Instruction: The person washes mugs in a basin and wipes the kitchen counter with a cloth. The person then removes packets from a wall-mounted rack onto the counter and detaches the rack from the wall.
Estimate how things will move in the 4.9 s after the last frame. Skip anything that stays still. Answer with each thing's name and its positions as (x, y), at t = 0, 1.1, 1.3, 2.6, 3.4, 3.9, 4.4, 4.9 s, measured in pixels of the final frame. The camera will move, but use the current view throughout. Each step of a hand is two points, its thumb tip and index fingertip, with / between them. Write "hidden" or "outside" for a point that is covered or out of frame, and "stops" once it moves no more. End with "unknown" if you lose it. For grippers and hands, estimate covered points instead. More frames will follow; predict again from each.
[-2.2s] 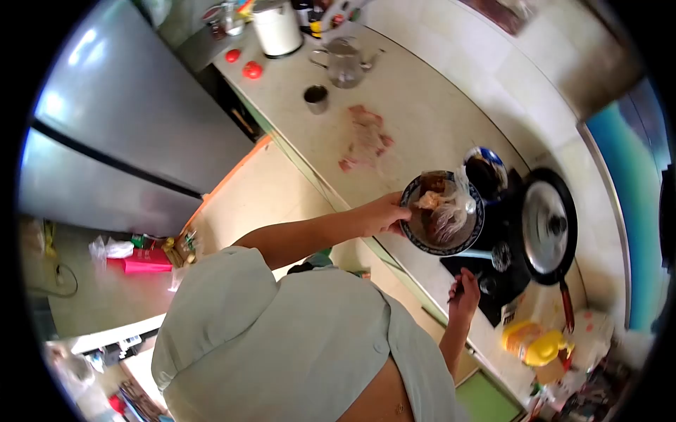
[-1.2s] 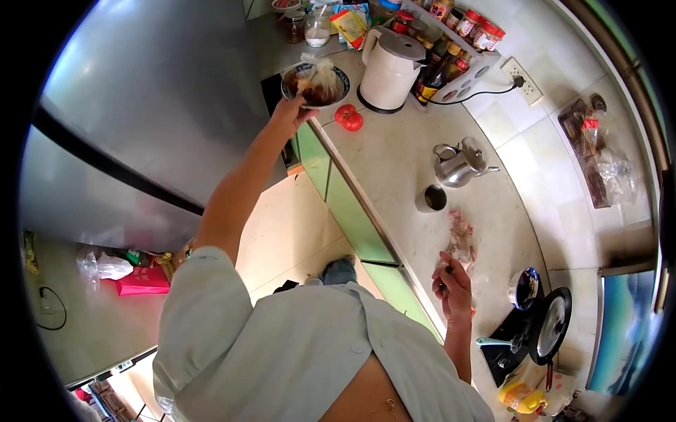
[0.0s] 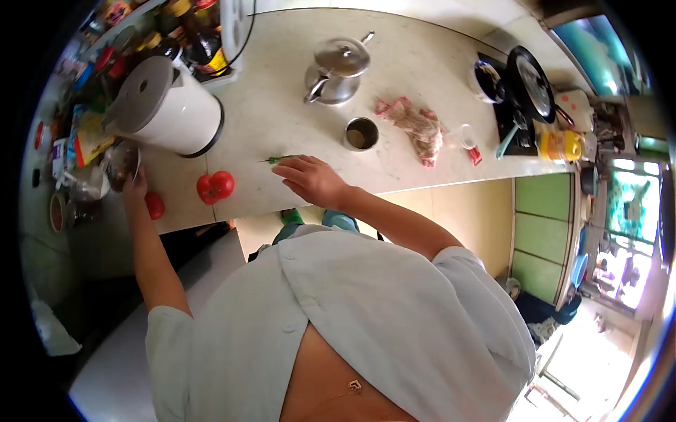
steel teapot: (337, 72) (337, 69) (300, 55) (249, 112) stops
pink stained cloth: (416, 127) (405, 86) (385, 92) (333, 33) (362, 34) (420, 54) (408, 73) (392, 123)
small steel cup: (360, 134) (360, 134) (360, 134) (360, 134) (360, 134) (360, 134) (365, 136) (305, 186)
left hand: (126, 168)/(132, 161) (321, 80)/(320, 95) (273, 79)/(280, 92) (228, 144)/(234, 160) (230, 150)/(234, 166) (233, 160)/(209, 158) (371, 154)/(369, 119) (317, 197)/(302, 162)
right hand: (290, 183)/(278, 170) (402, 73)/(392, 63) (376, 76)/(366, 67) (325, 32)/(319, 24) (348, 29)/(345, 27) (409, 58)/(406, 39) (409, 82)/(404, 64) (394, 155)/(378, 116)

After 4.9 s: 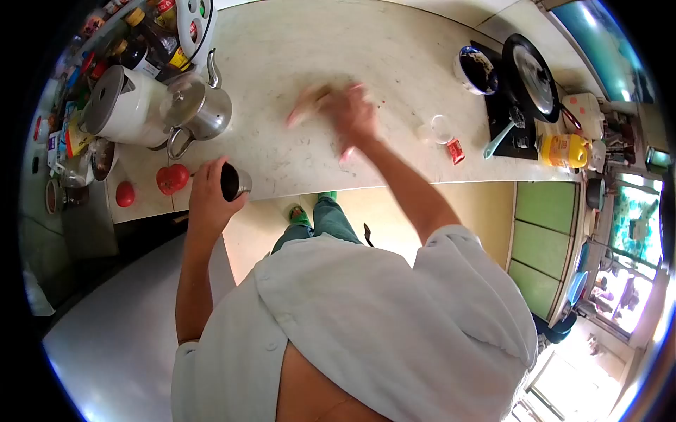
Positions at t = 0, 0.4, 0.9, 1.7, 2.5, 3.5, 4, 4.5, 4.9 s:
pink stained cloth: (331, 111) (290, 151) (390, 146) (469, 163) (469, 163) (381, 146) (411, 86) (402, 44) (424, 119)
small steel cup: (233, 181) (236, 179) (226, 169) stops
clear plastic cup: (435, 130) (435, 130) (435, 130) (434, 116) (453, 129) (343, 138) (300, 191) (288, 209) (326, 130)
small red sachet: (455, 151) (455, 151) (455, 151) (460, 146) (481, 139) (345, 132) (302, 182) (285, 204) (329, 122)
left hand: (242, 193)/(225, 157) (241, 191)/(228, 160) (340, 163)/(327, 116) (435, 126)/(446, 97) (450, 141)/(463, 110) (354, 150)/(339, 114) (312, 198)/(293, 168) (298, 215)/(273, 193) (336, 139)/(320, 110)
right hand: (347, 148)/(330, 105) (308, 164)/(293, 150) (357, 175)/(346, 159) (458, 152)/(464, 142) (486, 142)/(480, 138) (390, 159)/(382, 149) (416, 103)/(418, 83) (407, 54)/(402, 48) (464, 111)/(463, 98)

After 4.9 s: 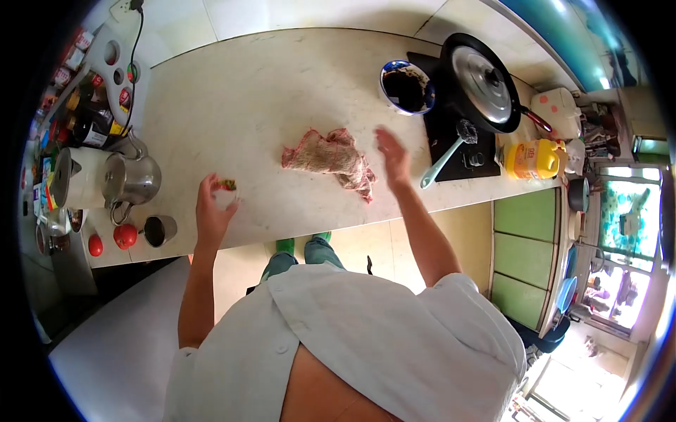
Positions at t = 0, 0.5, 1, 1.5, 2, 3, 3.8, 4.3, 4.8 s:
pink stained cloth: (332, 159) (332, 159) (332, 159) (332, 159) (332, 159) (332, 159) (357, 140) (356, 127) (291, 233)
clear plastic cup: (224, 193) (237, 169) (237, 169) (237, 169) (237, 169) (237, 169) (237, 169) (283, 264) (298, 253)
small red sachet: (226, 185) (237, 162) (237, 162) (237, 162) (237, 162) (237, 162) (237, 162) (287, 258) (302, 249)
blue and white bowl of dark food: (407, 88) (406, 88) (362, 102) (207, 214) (89, 274) (78, 273) (77, 286) stops
left hand: (236, 200)/(216, 175) (245, 189)/(213, 158) (303, 173)/(281, 143) (177, 254)/(177, 230) (88, 304)/(90, 296) (78, 268)/(81, 276) (248, 198)/(214, 175) (305, 281)/(295, 261) (306, 262)/(294, 241)
right hand: (379, 143)/(381, 126) (413, 102)/(405, 104) (388, 115)/(375, 108) (235, 201)/(229, 186) (239, 194)/(235, 176) (370, 218)/(375, 209) (370, 138)/(363, 126) (353, 150)/(345, 134) (311, 252)/(295, 251)

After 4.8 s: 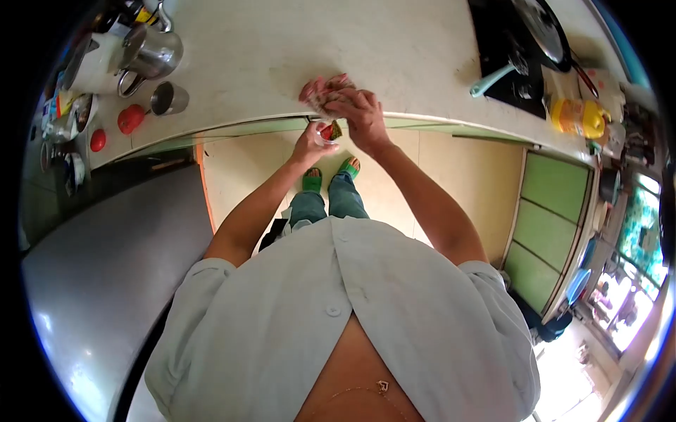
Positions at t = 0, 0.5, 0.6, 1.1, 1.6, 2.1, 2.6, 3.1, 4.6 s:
pink stained cloth: (325, 93) (485, 191) (495, 228) (479, 326) (489, 342) (513, 330) (517, 311) (513, 299) (440, 374)
clear plastic cup: (326, 134) (419, 153) (449, 168) (527, 272) (544, 299) (542, 315) (533, 318) (522, 312) hidden
small red sachet: (331, 131) (426, 155) (456, 171) (530, 277) (546, 303) (545, 317) (538, 319) (550, 310) (490, 380)
left hand: (334, 144)/(323, 121) (406, 163)/(405, 137) (441, 178)/(441, 157) (520, 277)/(531, 270) (539, 301)/(545, 300) (541, 318)/(541, 315) (537, 316)/(535, 315) (546, 308)/(545, 306) (489, 378)/(489, 377)
right hand: (346, 117)/(327, 109) (496, 213)/(504, 198) (504, 251)/(512, 239) (490, 338)/(493, 337) (498, 351)/(500, 348) (525, 338)/(523, 334) (531, 317)/(529, 317) (524, 309)/(513, 314) (443, 385)/(438, 380)

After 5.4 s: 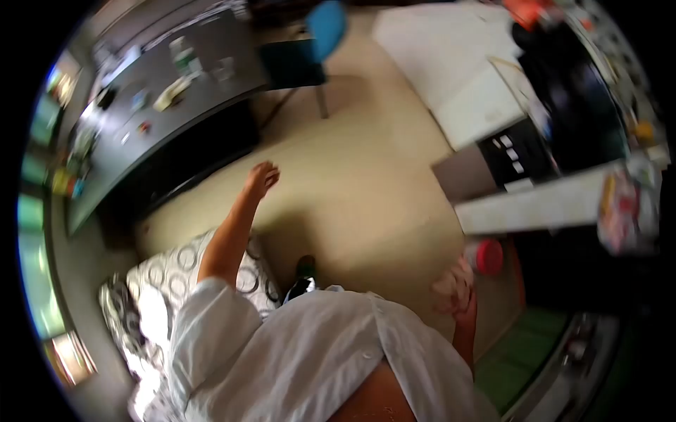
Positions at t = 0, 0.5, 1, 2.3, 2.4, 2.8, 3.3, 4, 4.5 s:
pink stained cloth: (453, 288) (490, 302) (508, 371) (532, 385) (537, 380) (547, 356) (536, 375) (555, 349) (555, 349)
small steel cup: hidden hidden hidden (571, 312) (571, 312) (571, 312) (571, 312) (575, 310) (584, 289)
left hand: (262, 185)/(264, 184) (504, 295)/(498, 308) (514, 381)/(515, 376) (545, 336)/(543, 335) (546, 329)/(545, 327) (554, 318)/(553, 316) (568, 319)/(569, 311) (572, 314)/(575, 306) (580, 292)/(583, 285)
right hand: (456, 273)/(455, 256) (487, 313)/(498, 306) (513, 387)/(509, 377) (541, 389)/(540, 390) (548, 381)/(545, 385) (552, 347)/(556, 349) (543, 368)/(545, 368) (566, 338)/(567, 337) (582, 308)/(581, 306)

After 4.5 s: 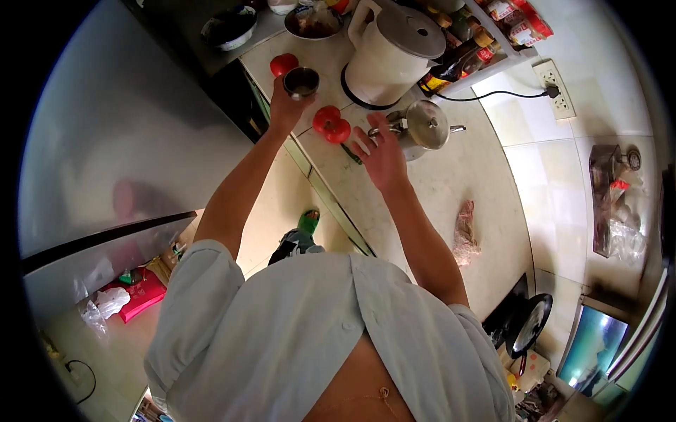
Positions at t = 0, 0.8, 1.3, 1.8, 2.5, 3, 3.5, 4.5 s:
steel teapot: (419, 129) (404, 155) (364, 139) (323, 105) (334, 104) stops
small steel cup: (301, 83) (320, 54) stops
large red tomato: (331, 124) (340, 127) (320, 91) (323, 67) hidden hidden hidden hidden
clear bag with dark red contents: (627, 236) (627, 236) (627, 236) (627, 236) (627, 236) (627, 236) (629, 238) (487, 151)
clear packet with red label: (619, 191) (619, 191) (619, 191) (619, 191) (619, 191) (619, 191) (619, 191) (608, 164)
left hand: (316, 95)/(290, 74) (342, 136)/(350, 121) (322, 105)/(332, 93) (295, 102)/(298, 84) (306, 144)/(308, 134) (321, 193)/(327, 184) (545, 213)/(558, 215) (499, 145)/(494, 144)
right hand: (382, 127)/(376, 123) (416, 185)/(412, 207) (386, 170)/(385, 194) (338, 133)/(330, 151) (381, 142)/(390, 131) (611, 259)/(616, 270) (649, 254)/(651, 245) (604, 169)/(608, 163)

